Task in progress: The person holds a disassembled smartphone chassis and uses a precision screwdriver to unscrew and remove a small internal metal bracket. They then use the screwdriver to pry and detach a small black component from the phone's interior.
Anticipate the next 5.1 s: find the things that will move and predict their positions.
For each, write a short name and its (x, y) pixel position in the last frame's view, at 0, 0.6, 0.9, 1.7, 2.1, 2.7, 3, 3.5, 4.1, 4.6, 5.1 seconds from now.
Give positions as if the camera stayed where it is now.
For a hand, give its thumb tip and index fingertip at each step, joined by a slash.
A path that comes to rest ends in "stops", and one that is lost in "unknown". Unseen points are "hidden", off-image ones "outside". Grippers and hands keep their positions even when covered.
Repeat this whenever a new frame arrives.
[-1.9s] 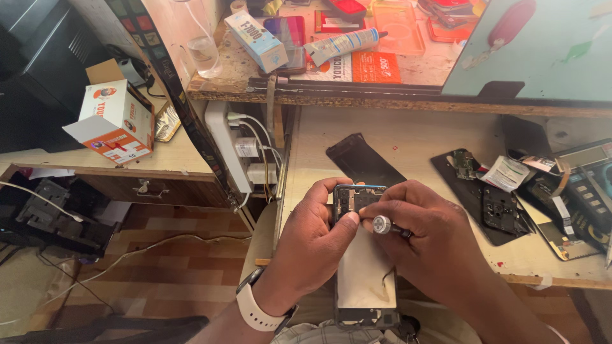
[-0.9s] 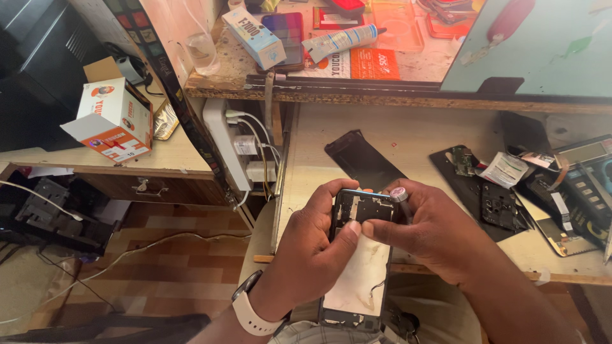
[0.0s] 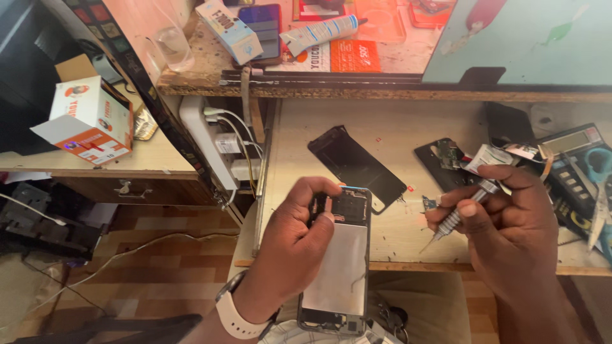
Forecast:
disassembled smartphone chassis: (338, 260) (336, 260) (343, 261) (345, 268) (345, 270) (346, 267) stops
silver precision screwdriver: (462, 211) (463, 216) (470, 214) (410, 225) (403, 226) (406, 225) (404, 227) (403, 228) (406, 228) (460, 208) (438, 223)
left hand: (331, 213)/(340, 192) (333, 215)/(337, 202) (336, 220)/(346, 206) (340, 232)/(346, 205) (340, 234)/(345, 205) (341, 232)/(346, 204) (341, 231)/(347, 205) (341, 224)/(347, 206) stops
right hand: (470, 203)/(478, 175) (484, 201)/(486, 174) (490, 189)/(482, 192) (388, 232)/(440, 189) (381, 238)/(430, 191) (382, 237)/(434, 191) (382, 239)/(430, 193) (378, 238)/(429, 194) (383, 241)/(431, 194) (443, 217)/(490, 179) (424, 236)/(450, 198)

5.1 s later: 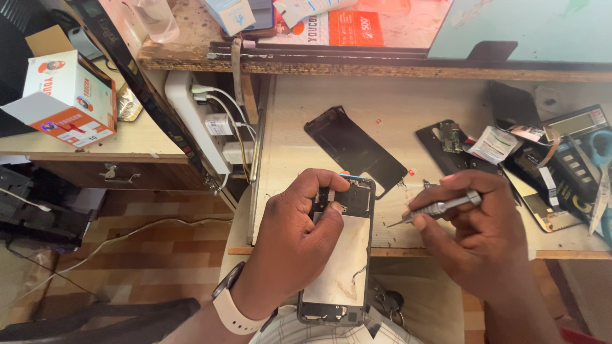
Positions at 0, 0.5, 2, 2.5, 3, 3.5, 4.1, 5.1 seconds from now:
silver precision screwdriver: (438, 208) (447, 201) (411, 208) (412, 212) (411, 217) (407, 221) (407, 222) (418, 213)
left hand: (335, 208)/(341, 191) (335, 210)/(342, 193) (338, 211)/(346, 193) (336, 209)/(344, 191) (336, 210)/(343, 193) (335, 210)/(342, 194) (335, 210)/(343, 193) (341, 210)/(352, 198)
right hand: (423, 221)/(452, 182) (433, 209)/(472, 176) (399, 218)/(440, 185) (398, 220)/(444, 187) (402, 226)/(445, 203) (396, 230)/(434, 211) (396, 229)/(434, 210) (406, 220)/(450, 202)

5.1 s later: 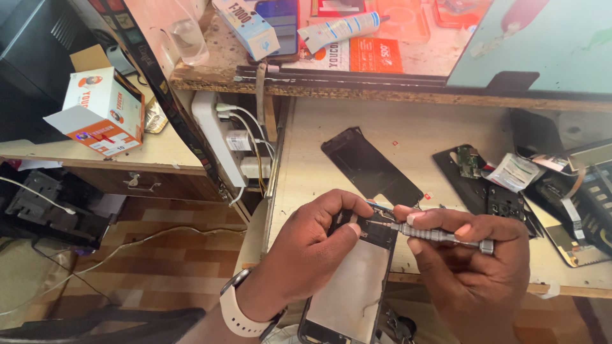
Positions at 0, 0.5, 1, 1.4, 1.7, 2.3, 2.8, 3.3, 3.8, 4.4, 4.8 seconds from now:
silver precision screwdriver: (434, 235) (434, 235) (436, 235) (433, 241) (424, 239) (417, 242) (400, 222) (386, 222) (386, 225) (385, 226) (388, 220)
left hand: (358, 229)/(369, 217) (366, 230)/(367, 227) (364, 228)/(367, 223) (355, 222)/(361, 217) (353, 222)/(361, 216) (353, 221)/(361, 215) (352, 224)/(361, 216) (349, 223)/(358, 218) (350, 226)/(358, 215) stops
right hand: (422, 241)/(467, 226) (422, 243)/(466, 226) (424, 240)/(469, 223) (415, 246)/(475, 206) (405, 247)/(452, 209) (400, 248)/(425, 210) (381, 239)/(410, 181) (381, 243)/(394, 184) (377, 242)/(389, 186) (377, 240)/(389, 186) (371, 236)/(395, 179)

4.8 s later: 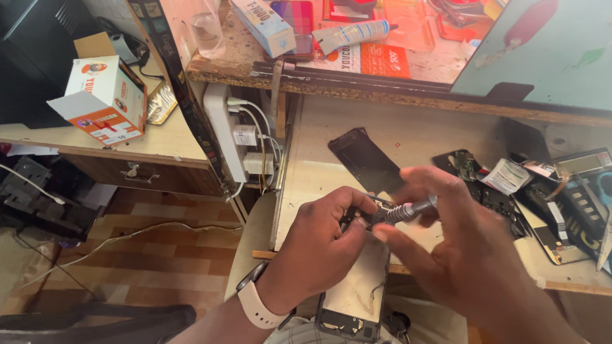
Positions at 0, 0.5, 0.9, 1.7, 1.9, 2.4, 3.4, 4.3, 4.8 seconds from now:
disassembled smartphone chassis: (361, 269) (360, 257) (387, 221) (357, 171) (355, 176) (353, 174) (366, 179) (363, 179) (360, 175)
silver precision screwdriver: (404, 212) (486, 192) (449, 236) (479, 222) (476, 231) (478, 228) (431, 234) (432, 236) (423, 244)
left hand: (360, 220)/(368, 209) (356, 216)/(366, 202) (370, 204)/(324, 133) (354, 205)/(364, 186) (362, 212)/(360, 191) (360, 212)/(362, 200) (364, 222)/(370, 211) (364, 222)/(369, 210) (363, 217)/(368, 206)
right hand: (386, 227)/(412, 173) (453, 205)/(491, 147) (418, 244)/(419, 202) (502, 205)/(497, 198) (489, 220)/(491, 205) (493, 218)/(502, 205) (430, 244)/(448, 220) (426, 247)/(445, 224) (413, 252)/(435, 233)

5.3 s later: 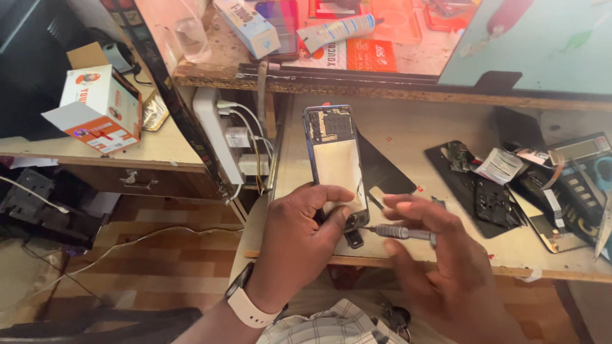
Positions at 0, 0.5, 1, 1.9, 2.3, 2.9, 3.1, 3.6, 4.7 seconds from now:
disassembled smartphone chassis: (337, 168) (330, 168) (329, 167) (332, 165) (334, 170) (333, 169) (333, 169) (351, 181) (355, 181)
silver precision screwdriver: (400, 232) (399, 229) (400, 228) (396, 227) (460, 226) (448, 228) (449, 227) (425, 208) (423, 214)
left hand: (345, 210)/(349, 195) (343, 207)/(345, 192) (343, 208)/(346, 192) (343, 207)/(347, 192) (343, 210)/(345, 197) (344, 211)/(345, 196) (344, 211)/(344, 197) (361, 230)/(363, 208) (359, 227)/(361, 217)
right hand: (387, 245)/(410, 211) (386, 242)/(409, 211) (386, 236)/(412, 206) (385, 241)/(404, 203) (447, 231)/(465, 195) (441, 235)/(455, 199) (443, 234)/(457, 198) (418, 213)/(439, 181) (413, 222)/(437, 190)

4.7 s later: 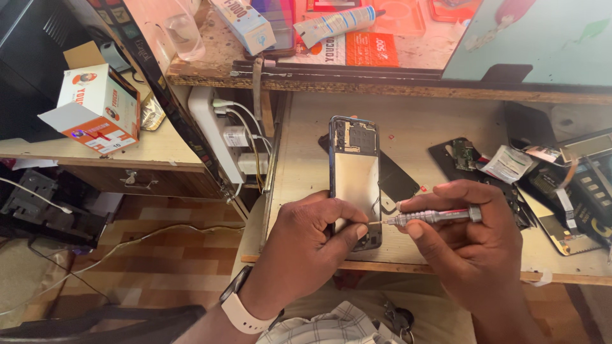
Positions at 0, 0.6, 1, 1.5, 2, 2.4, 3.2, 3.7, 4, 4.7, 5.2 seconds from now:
disassembled smartphone chassis: (356, 183) (356, 184) (355, 185) (350, 182) (352, 182) (352, 182) (345, 176) (340, 178) (340, 179) (338, 178) (350, 184)
silver precision screwdriver: (428, 217) (430, 217) (429, 219) (452, 231) (440, 232) (438, 232) (418, 230) (416, 223) (417, 221) (416, 214) (452, 215)
left hand: (360, 230)/(362, 220) (360, 230)/(362, 220) (359, 229)/(361, 219) (357, 226)/(359, 216) (358, 226)/(360, 216) (359, 225)/(360, 216) (356, 221)/(357, 214) (349, 213)/(351, 207) (348, 216)/(351, 211) (351, 215)/(348, 211) (358, 215)/(354, 210)
right hand: (417, 225)/(443, 191) (418, 224)/(444, 190) (417, 226)/(442, 192) (435, 236)/(468, 205) (430, 241)/(459, 208) (427, 240)/(457, 208) (409, 242)/(431, 209) (402, 236)/(425, 197) (404, 231)/(424, 192) (397, 232)/(426, 186) (431, 221)/(461, 178)

